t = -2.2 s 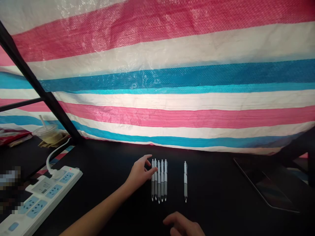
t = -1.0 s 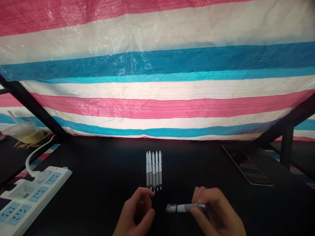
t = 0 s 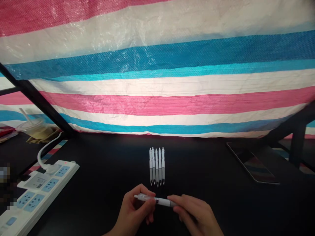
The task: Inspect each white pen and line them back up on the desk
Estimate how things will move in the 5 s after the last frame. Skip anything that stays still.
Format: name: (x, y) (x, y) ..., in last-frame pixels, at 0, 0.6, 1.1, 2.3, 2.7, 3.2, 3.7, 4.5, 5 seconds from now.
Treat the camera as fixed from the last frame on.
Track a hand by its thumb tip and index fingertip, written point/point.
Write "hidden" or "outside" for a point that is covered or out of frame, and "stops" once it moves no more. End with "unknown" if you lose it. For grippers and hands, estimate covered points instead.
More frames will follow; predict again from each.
white pen with gray grip: (159, 201) (157, 196) (157, 196) (155, 191) (154, 188) (158, 193) (157, 193) stops
left hand: (155, 196)/(154, 199) (152, 191)/(150, 195) (150, 190)/(148, 194) (145, 184)/(144, 191) (143, 182)/(143, 188) (148, 187)/(146, 192) (151, 190)/(147, 194) stops
right hand: (174, 205)/(165, 201) (176, 189)/(176, 210) (177, 188)/(179, 208) (186, 192)/(187, 199) (189, 188)/(190, 195) (182, 190)/(180, 194) (177, 194)/(172, 189) (176, 196)/(176, 219) (176, 194)/(172, 202)

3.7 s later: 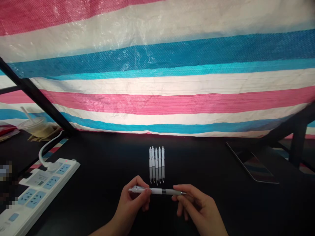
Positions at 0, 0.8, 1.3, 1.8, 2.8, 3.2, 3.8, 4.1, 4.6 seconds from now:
white pen with gray grip: (157, 191) (157, 194) (156, 193) (156, 195) (152, 183) (145, 185) stops
left hand: (151, 188)/(147, 192) (151, 188)/(149, 191) (150, 187)/(147, 189) (150, 187)/(148, 191) (147, 179)/(148, 175) (144, 173)/(141, 158) (144, 173)/(139, 161) (143, 172)/(137, 160) (142, 171)/(137, 159)
right hand: (177, 192)/(172, 187) (175, 194)/(175, 217) (175, 192)/(172, 200) (172, 198)/(172, 206) (168, 199)/(162, 202) (170, 201)/(164, 188) (172, 198)/(164, 190) (172, 200)/(163, 191) (171, 199)/(163, 192)

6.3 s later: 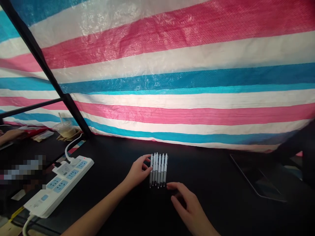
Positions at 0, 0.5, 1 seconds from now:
white pen with gray grip: (151, 170) (153, 172) (166, 193)
white pen with gray grip: (154, 169) (155, 172) (169, 192)
white pen with gray grip: (156, 169) (157, 172) (172, 193)
white pen with gray grip: (159, 170) (161, 173) (177, 194)
white pen with gray grip: (162, 170) (164, 173) (181, 195)
white pen with gray grip: (165, 170) (167, 173) (185, 194)
left hand: (151, 168)/(152, 156) (154, 195)/(161, 176) (169, 226)/(181, 206)
right hand: (172, 196)/(166, 184) (165, 206)/(157, 184) outside/(172, 212)

